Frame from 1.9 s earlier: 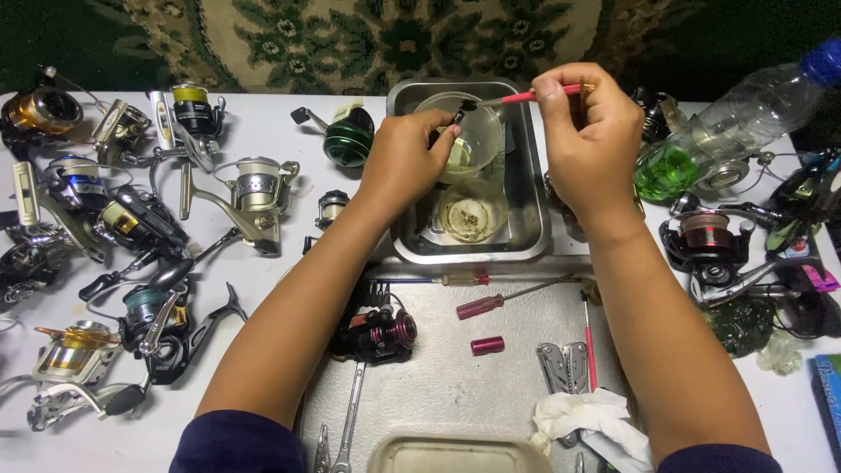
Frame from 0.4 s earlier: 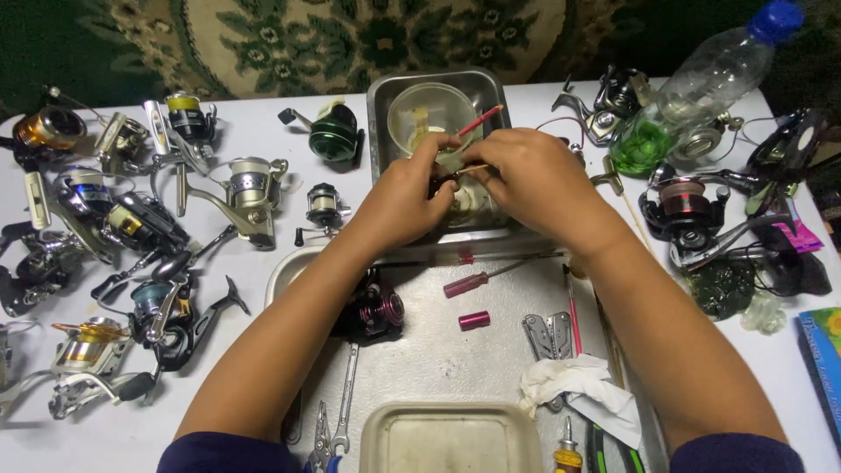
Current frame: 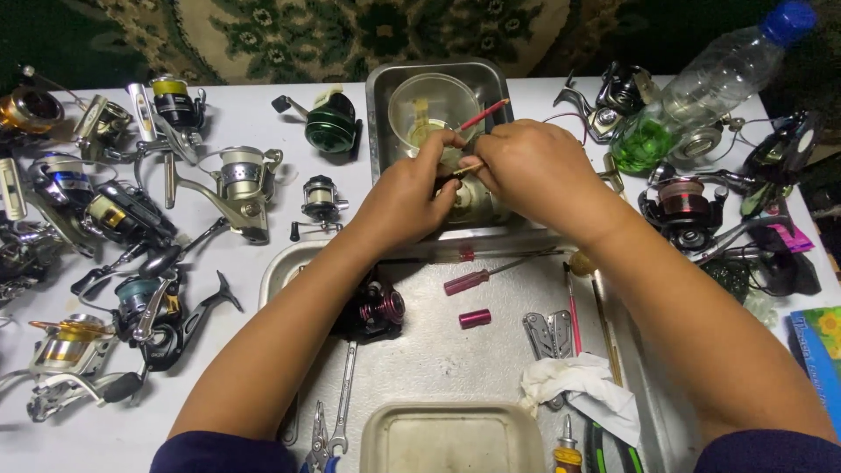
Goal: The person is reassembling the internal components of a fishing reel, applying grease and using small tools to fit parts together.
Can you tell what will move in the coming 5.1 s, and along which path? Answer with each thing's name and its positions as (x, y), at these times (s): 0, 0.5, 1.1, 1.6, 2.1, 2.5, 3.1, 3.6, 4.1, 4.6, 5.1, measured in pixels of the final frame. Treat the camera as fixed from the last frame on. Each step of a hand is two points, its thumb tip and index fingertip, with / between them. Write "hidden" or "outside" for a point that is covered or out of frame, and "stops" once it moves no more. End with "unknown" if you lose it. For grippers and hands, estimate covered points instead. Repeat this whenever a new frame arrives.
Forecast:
left hand: (452, 189)/(460, 147) (448, 185)/(452, 138) (439, 186)/(445, 131) (442, 184)/(448, 129) (438, 186)/(442, 129) (438, 187)/(444, 134) (438, 185)/(444, 132) (439, 186)/(448, 135) (439, 185)/(444, 135) (440, 184)/(442, 139) (439, 187)/(445, 144)
right hand: (477, 162)/(489, 163) (464, 156)/(495, 175) (461, 169)/(470, 171) (468, 164)/(472, 164) (449, 154)/(480, 176) (453, 160)/(475, 169) (459, 159)/(477, 169) (455, 155)/(487, 171) (462, 168)/(470, 161) (460, 169)/(452, 161) (457, 160)/(476, 169)

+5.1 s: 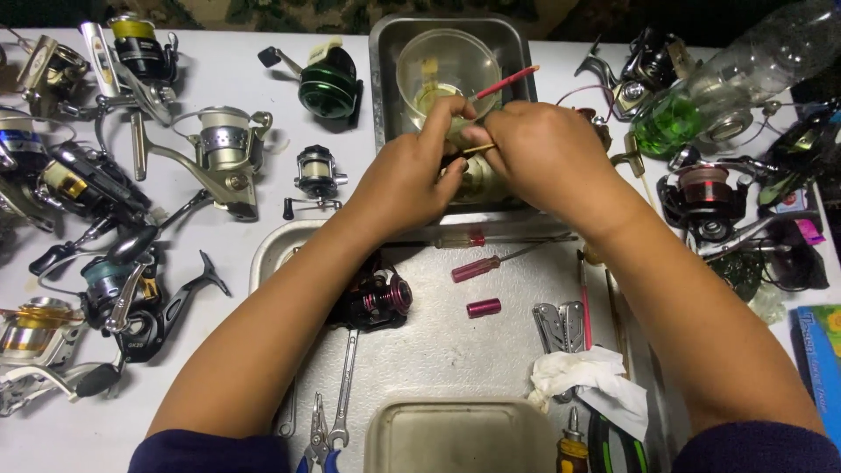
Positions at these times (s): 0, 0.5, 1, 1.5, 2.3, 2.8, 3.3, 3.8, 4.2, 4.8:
black reel crank handle with metal shaft: (449, 158) (452, 155) (457, 152) (458, 152) (455, 158) (478, 128) (474, 115) (467, 158) (462, 158) (465, 144)
left hand: (459, 166)/(471, 117) (458, 165)/(472, 109) (461, 165)/(473, 111) (462, 167)/(474, 116) (466, 166)/(479, 115) (466, 147)/(478, 96) (458, 131)/(472, 92) (478, 159)/(486, 81) (472, 168)/(486, 81) (458, 158)/(479, 76)
right hand: (480, 137)/(499, 148) (484, 145)/(487, 142) (481, 152)/(480, 142) (486, 138)/(497, 149) (483, 136)/(489, 141) (515, 117)/(491, 89) (519, 113)/(491, 77) (500, 127)/(487, 114) (500, 132)/(484, 124) (488, 141)/(507, 146)

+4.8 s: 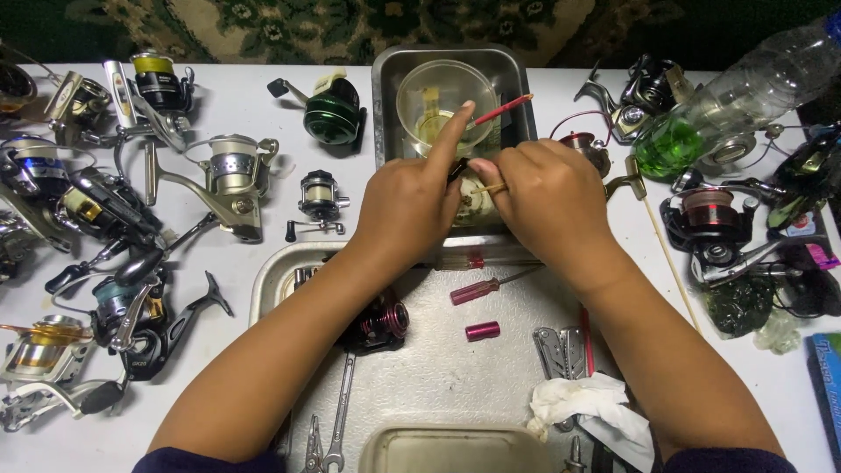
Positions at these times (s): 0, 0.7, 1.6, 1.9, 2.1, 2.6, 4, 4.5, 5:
black reel crank handle with metal shaft: (457, 171) (458, 157) (468, 170) (464, 166) (454, 152) (456, 149) (462, 162) stops
left hand: (452, 183)/(467, 106) (464, 180)/(477, 145) (464, 187)/(481, 156) (463, 183)/(478, 151) (453, 173)/(462, 142) (452, 169)/(457, 124) (458, 180)/(469, 145) stops
right hand: (479, 167)/(499, 171) (484, 151)/(492, 153) (504, 160)/(505, 179) (486, 162)/(495, 142) (526, 167)/(527, 155) (498, 177)/(493, 170) (487, 160)/(493, 163) (485, 162)/(486, 155) (489, 156)/(491, 164)

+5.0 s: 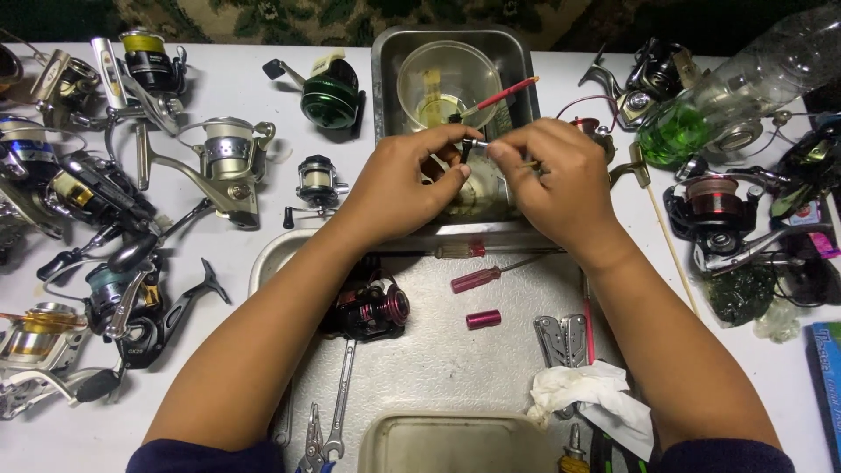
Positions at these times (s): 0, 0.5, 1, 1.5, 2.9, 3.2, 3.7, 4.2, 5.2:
red-handled small brush: (494, 99) (494, 99) (494, 99) (494, 99) (504, 80) (502, 81) (531, 79) (547, 136) (555, 142)
black reel crank handle with metal shaft: (467, 148) (467, 152) (452, 140) (417, 123) (427, 129) (427, 129) (433, 133) (454, 148) (459, 151)
left hand: (460, 171)/(474, 131) (461, 169)/(479, 132) (448, 163)/(462, 116) (418, 126)/(424, 89) (430, 133)/(431, 99) (431, 134)/(432, 100) (438, 139)/(438, 106) (462, 156)/(463, 123) (465, 157)/(467, 128)
right hand: (492, 141)/(494, 149) (502, 140)/(503, 162) (584, 104)/(551, 93) (604, 31)/outside (500, 74)/(497, 64) (504, 73)/(506, 65) (550, 91)/(550, 74) (580, 161)/(585, 148) (592, 173)/(594, 159)

